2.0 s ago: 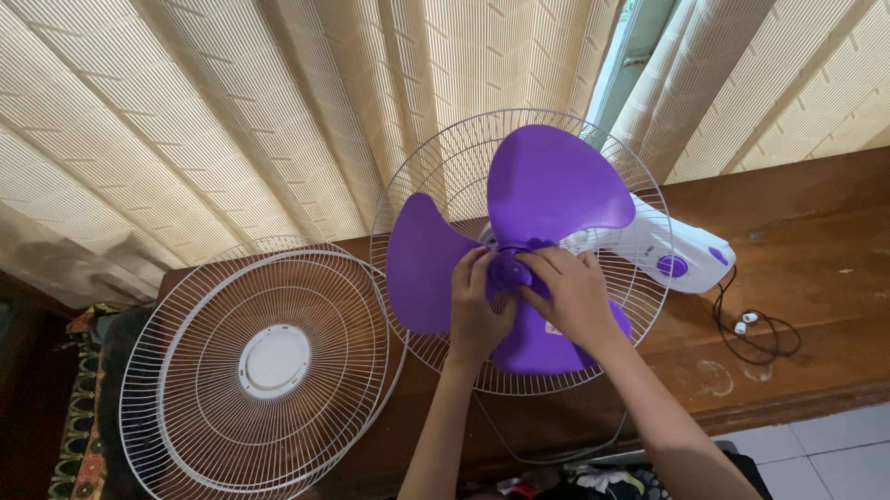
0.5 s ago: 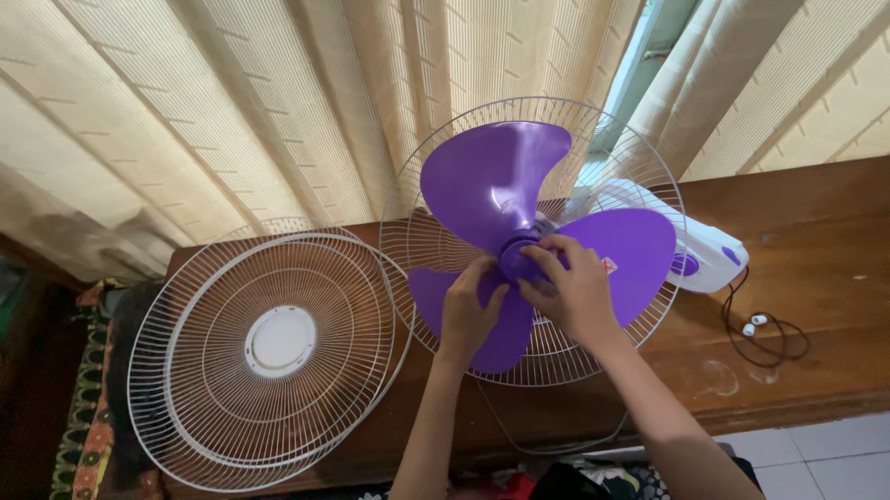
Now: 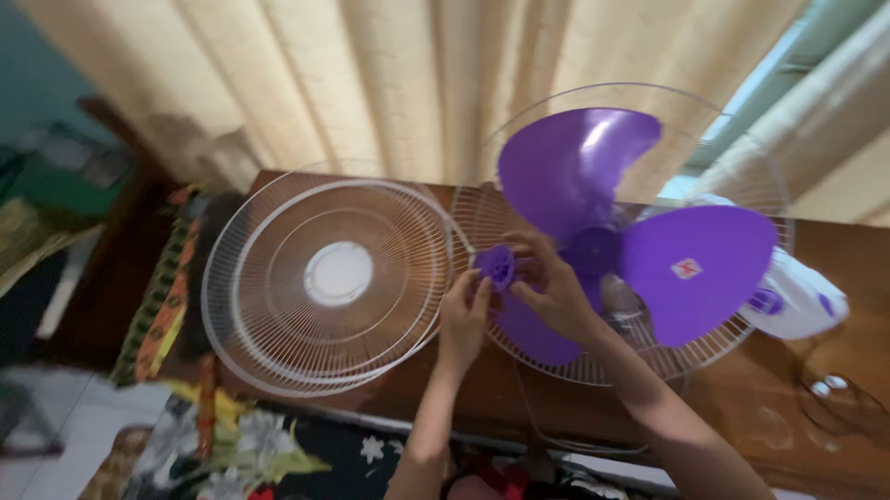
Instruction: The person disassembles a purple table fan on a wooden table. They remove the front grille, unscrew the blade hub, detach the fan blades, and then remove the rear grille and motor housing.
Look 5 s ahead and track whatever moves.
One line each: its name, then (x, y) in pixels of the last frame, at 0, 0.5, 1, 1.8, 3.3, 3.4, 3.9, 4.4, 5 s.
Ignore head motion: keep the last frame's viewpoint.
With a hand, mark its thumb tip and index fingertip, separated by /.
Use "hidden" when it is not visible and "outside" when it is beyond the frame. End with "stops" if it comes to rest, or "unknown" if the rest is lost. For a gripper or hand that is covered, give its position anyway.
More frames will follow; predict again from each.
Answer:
purple blade cap: (495, 265) (371, 321) (374, 333) stops
purple three-blade fan propeller: (594, 251) (594, 251) (594, 251) (593, 252) (599, 244) (597, 245) (595, 248) (594, 259) (557, 234)
left hand: (487, 284)/(495, 281) (360, 328)/(354, 324) (361, 339)/(356, 333) (543, 264)/(525, 235) (596, 250)/(577, 237) (596, 251)/(578, 238) (592, 253)/(575, 239) (594, 262)/(580, 242) (545, 243)/(535, 216)
right hand: (512, 284)/(505, 238) (385, 336)/(366, 312) (396, 343)/(382, 324) (615, 243)/(639, 203) (607, 258)/(637, 241) (605, 257)/(636, 239) (617, 274)/(636, 237) (635, 273)/(632, 245) (615, 233)/(617, 214)

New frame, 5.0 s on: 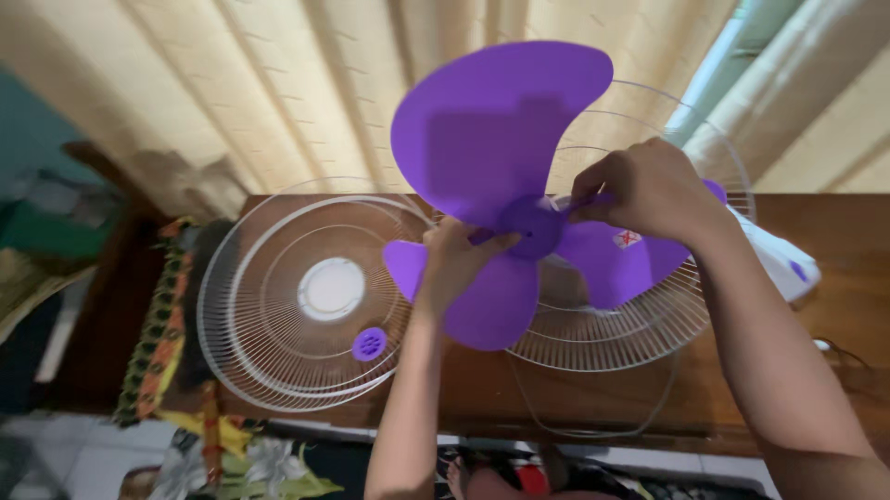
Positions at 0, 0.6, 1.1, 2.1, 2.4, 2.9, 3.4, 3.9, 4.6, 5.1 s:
purple three-blade fan propeller: (528, 229) (307, 263) (311, 274) (334, 279) (330, 289) (335, 282) stops
rear wire grille with perforated hub: (584, 233) (584, 233) (584, 233) (584, 233) (584, 233) (566, 229) stops
left hand: (513, 238)/(502, 213) (172, 330)/(103, 356) (241, 376)/(225, 375) (267, 359)/(243, 355) (322, 321)/(306, 310) (503, 281)/(482, 231) (568, 278)/(550, 184) (563, 277)/(546, 185) (566, 274)/(548, 187) (565, 264)/(549, 189)
right hand: (577, 221)/(577, 204) (334, 259)/(333, 248) (320, 273)/(320, 258) (339, 274)/(329, 257) (355, 314)/(331, 283) (544, 248)/(551, 223) (549, 244)/(587, 206) (552, 239)/(576, 206) (572, 248)/(563, 206) (558, 254)/(571, 191)

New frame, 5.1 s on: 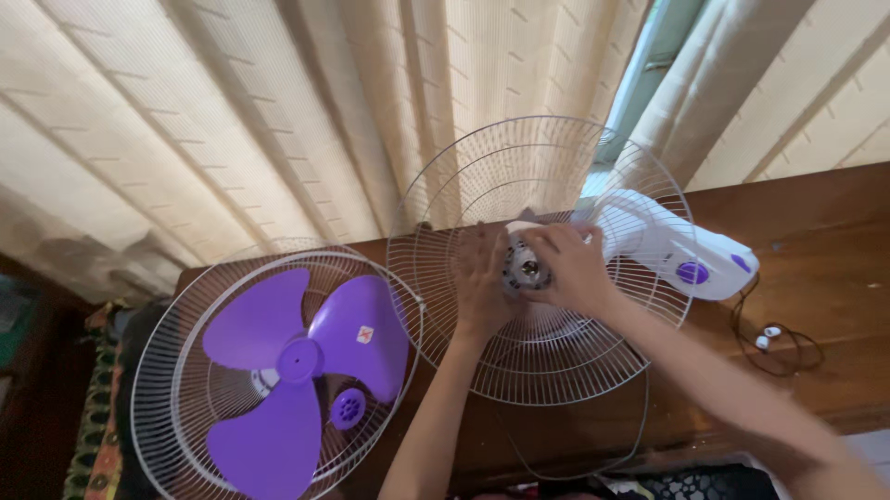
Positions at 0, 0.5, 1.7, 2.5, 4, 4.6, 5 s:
left hand: (532, 300)/(503, 230) (519, 287)/(515, 252) (509, 292)/(508, 264) (516, 297)/(508, 267) (516, 298)/(506, 266) (521, 299)/(508, 270) (514, 303)/(511, 274)
right hand: (523, 296)/(525, 232) (519, 287)/(536, 246) (522, 288)/(540, 247) (523, 295)/(530, 247) (523, 288)/(536, 248) (527, 283)/(524, 252) (519, 292)/(545, 253)

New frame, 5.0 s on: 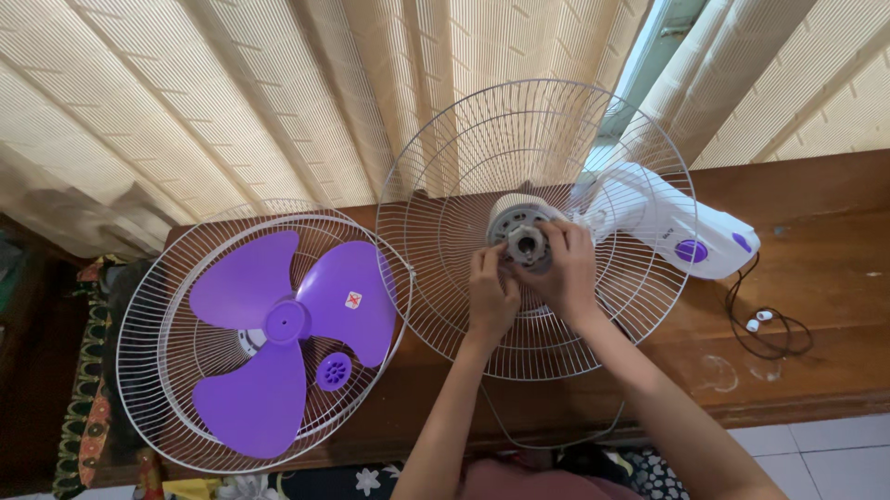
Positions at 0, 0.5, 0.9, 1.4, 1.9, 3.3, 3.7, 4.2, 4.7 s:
right hand: (511, 263)/(539, 223) (524, 272)/(515, 228) (517, 271)/(514, 224) (517, 266)/(524, 225) (525, 267)/(520, 220) (517, 262)/(531, 224) (518, 272)/(515, 225) stops

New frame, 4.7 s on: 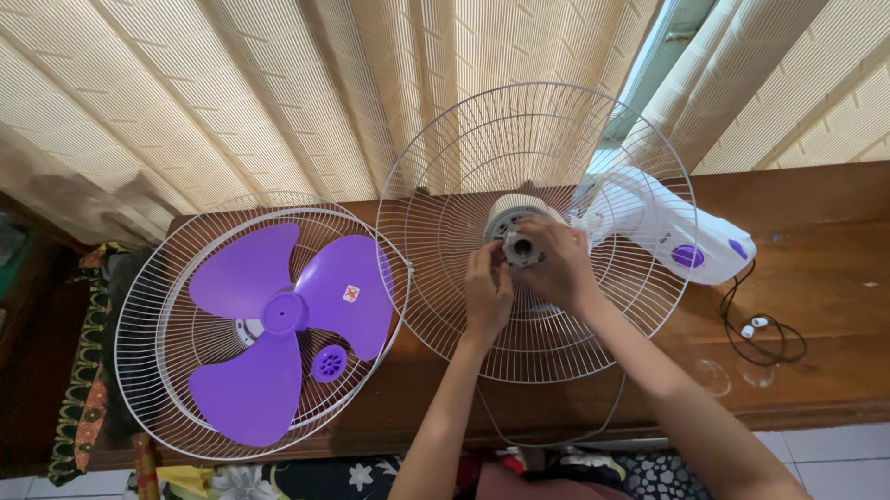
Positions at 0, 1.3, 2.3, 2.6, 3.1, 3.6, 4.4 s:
white plastic lock nut: (521, 249) (521, 250) (519, 255) (512, 271) (512, 288) (485, 302) (339, 393)
left hand: (504, 262)/(501, 245) (497, 268)/(495, 253) (499, 262)/(496, 252) (497, 268)/(493, 255) (494, 283)/(492, 268) (467, 305)/(462, 290) (304, 421)/(296, 414)
right hand: (513, 270)/(524, 228) (508, 266)/(529, 228) (509, 268)/(520, 233) (505, 286)/(506, 249) (500, 303)/(504, 265) (478, 324)/(475, 283) (331, 420)/(328, 403)

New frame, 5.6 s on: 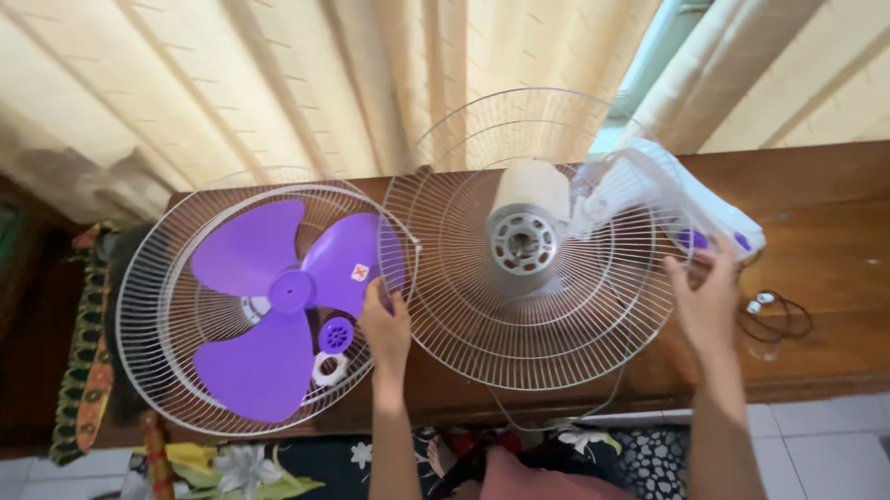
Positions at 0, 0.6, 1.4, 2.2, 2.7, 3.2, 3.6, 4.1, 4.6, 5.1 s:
rear wire grille with perforated hub: (523, 243) (523, 251) (522, 273) (358, 260) (258, 283) (270, 289) (265, 299) (255, 297) stops
left hand: (397, 291)/(386, 275) (393, 305)/(388, 286) (391, 316)/(386, 303) (190, 399)/(175, 384) (129, 420)/(106, 410) (154, 412)/(139, 402) (163, 418)/(125, 419) (347, 303)/(317, 282) (479, 234)/(472, 236) (478, 216)/(484, 231)
right hand: (673, 259)/(708, 231) (675, 268)/(684, 243) (662, 277)/(672, 263) (512, 218)/(505, 196) (359, 217)/(344, 206) (360, 230)/(353, 213) (365, 264)/(355, 226) (448, 255)/(431, 215) (611, 225)/(584, 193) (580, 209)/(563, 193)

